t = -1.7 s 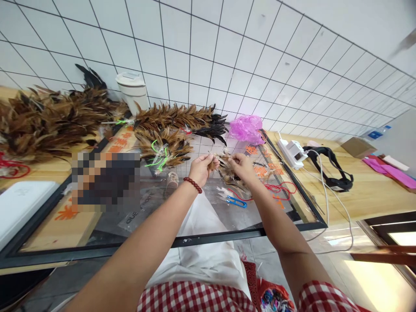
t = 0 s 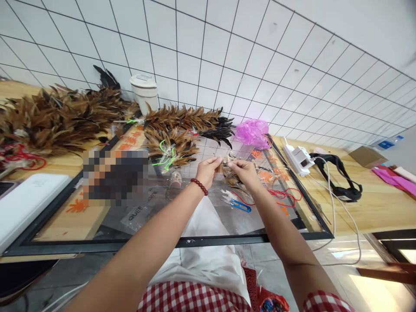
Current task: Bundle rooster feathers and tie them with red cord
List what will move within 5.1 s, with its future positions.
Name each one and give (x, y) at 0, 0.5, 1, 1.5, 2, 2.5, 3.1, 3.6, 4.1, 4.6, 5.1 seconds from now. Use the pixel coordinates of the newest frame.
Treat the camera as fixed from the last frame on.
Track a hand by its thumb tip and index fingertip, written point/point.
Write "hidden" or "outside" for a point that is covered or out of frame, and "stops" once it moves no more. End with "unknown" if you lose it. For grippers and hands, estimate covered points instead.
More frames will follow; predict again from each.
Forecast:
small bunch of rooster feathers: (220, 166) (224, 168) (216, 164) (218, 164) (226, 169) (226, 167) (224, 168) (229, 168) (220, 166) (226, 170) (227, 172)
left hand: (226, 157)/(223, 158) (230, 161)/(229, 162) (218, 152)/(215, 156) (221, 154)/(219, 158) (232, 164)/(229, 165) (230, 161)/(226, 163) (231, 162)/(227, 164) (236, 167)/(232, 169) (226, 158)/(222, 162) (233, 165)/(230, 166) (236, 168)/(231, 172)
right hand: (229, 163)/(228, 167) (227, 163)/(227, 171) (238, 170)/(232, 170) (238, 160)/(239, 163) (234, 162)/(233, 162) (232, 161)/(232, 165) (228, 165)/(228, 166) (232, 162)/(231, 165) (228, 191)/(229, 194) (230, 168)/(230, 169) (234, 165)/(231, 162)

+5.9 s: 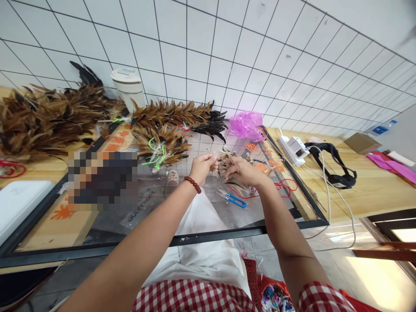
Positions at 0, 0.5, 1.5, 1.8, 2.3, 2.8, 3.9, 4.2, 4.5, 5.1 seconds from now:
left hand: (221, 155)/(219, 159) (223, 157)/(222, 159) (229, 161)/(225, 166) (214, 149)/(214, 154) (212, 149)/(212, 154) (220, 154)/(220, 158) (215, 152)/(215, 155) (222, 154)/(221, 154) (219, 154)/(218, 157) (215, 152)/(215, 155)
right hand: (230, 173)/(225, 178) (222, 160)/(227, 156) (226, 156)/(227, 159) (229, 164)/(226, 163) (229, 156)/(230, 160) (231, 157)/(229, 154) (223, 158)/(222, 164) (220, 161)/(217, 166) (223, 160)/(221, 164) (229, 156)/(228, 159)

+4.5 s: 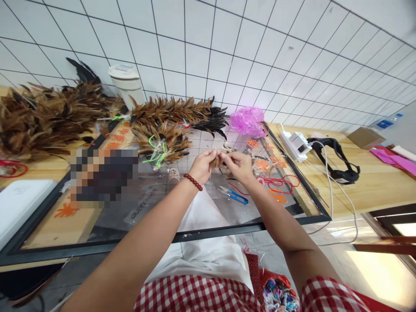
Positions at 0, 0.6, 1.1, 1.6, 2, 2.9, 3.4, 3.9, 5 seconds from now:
small bunch of rooster feathers: (216, 161) (212, 160) (218, 162) (221, 163) (207, 156) (219, 161) (217, 161) (221, 163) (210, 158)
left hand: (220, 150)/(219, 153) (215, 148)/(215, 151) (221, 154)/(220, 155) (228, 156)/(225, 161) (210, 144)/(208, 149) (222, 154)/(221, 156) (221, 154)/(220, 158) (227, 156)/(224, 161) (212, 147)/(212, 151)
right hand: (224, 156)/(222, 161) (230, 152)/(229, 156) (225, 153)/(224, 152) (225, 154)/(225, 156) (223, 160)/(223, 161) (221, 155)/(223, 160) (220, 156)/(222, 155) (224, 154)/(224, 153) (221, 170)/(222, 172)

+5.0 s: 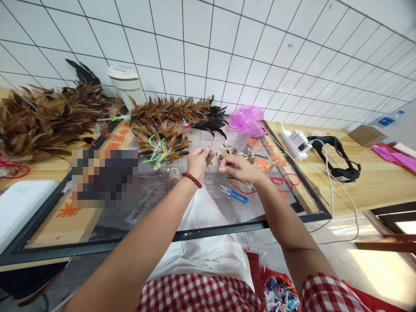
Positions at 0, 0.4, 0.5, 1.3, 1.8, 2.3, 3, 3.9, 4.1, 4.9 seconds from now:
small bunch of rooster feathers: (210, 158) (218, 162) (219, 162) (222, 162) (224, 163) (209, 156) (214, 158) (211, 157) stops
left hand: (211, 146)/(212, 151) (222, 152)/(221, 155) (224, 153)/(223, 156) (229, 155)/(225, 158) (231, 157)/(227, 162) (213, 143)/(211, 148) (218, 148)/(217, 151) (211, 144)/(211, 150) (210, 144)/(209, 150) (213, 143)/(213, 145)
right hand: (221, 170)/(222, 171) (224, 152)/(225, 156) (224, 151)/(225, 155) (225, 152)/(225, 152) (227, 153)/(225, 156) (227, 158)/(225, 156) (225, 153)/(227, 150) (226, 158)/(224, 159) (229, 153)/(228, 155) (220, 158)/(220, 159)

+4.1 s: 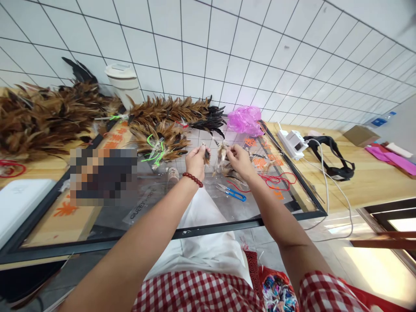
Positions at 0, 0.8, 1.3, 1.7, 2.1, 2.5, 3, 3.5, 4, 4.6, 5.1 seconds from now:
small bunch of rooster feathers: (206, 156) (209, 155) (206, 153) (202, 153) (202, 154) (205, 155) (207, 154) (210, 154) (211, 155) (209, 156) (218, 165)
left hand: (208, 143)/(207, 149) (211, 142)/(211, 144) (208, 143)/(207, 145) (202, 146)/(203, 148) (202, 147)/(205, 148) (206, 147)/(208, 149) (210, 145)/(210, 148) (214, 145)/(212, 149) (216, 146)/(214, 149) (208, 142)/(207, 146) (228, 158)/(226, 162)
right hand: (226, 152)/(226, 154) (218, 157)/(218, 158) (229, 152)/(227, 152) (225, 128)/(221, 128) (204, 119)/(202, 117) (231, 139)/(229, 140) (243, 154)/(240, 153) (247, 157)/(246, 157) (214, 155)/(217, 159) (228, 152)/(228, 151) (223, 153)/(223, 156)

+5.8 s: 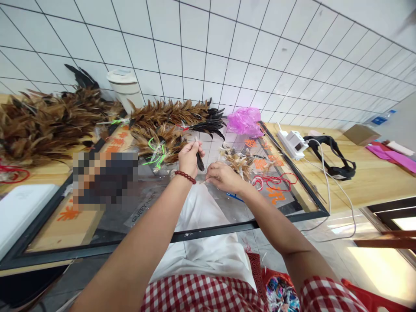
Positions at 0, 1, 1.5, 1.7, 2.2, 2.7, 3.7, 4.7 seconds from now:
small bunch of rooster feathers: (199, 159) (213, 157) (200, 152) (202, 151) (208, 160) stops
left hand: (200, 139)/(200, 143) (214, 142)/(213, 145) (202, 136)/(201, 139) (204, 138)/(203, 141) (218, 148)/(216, 152) stops
right hand: (207, 181)/(205, 182) (217, 148)/(218, 149) (215, 162)/(209, 163) (216, 161)/(214, 162) (221, 149)/(218, 151) (224, 144)/(222, 142) (220, 146)/(219, 146) (219, 150)/(213, 143)

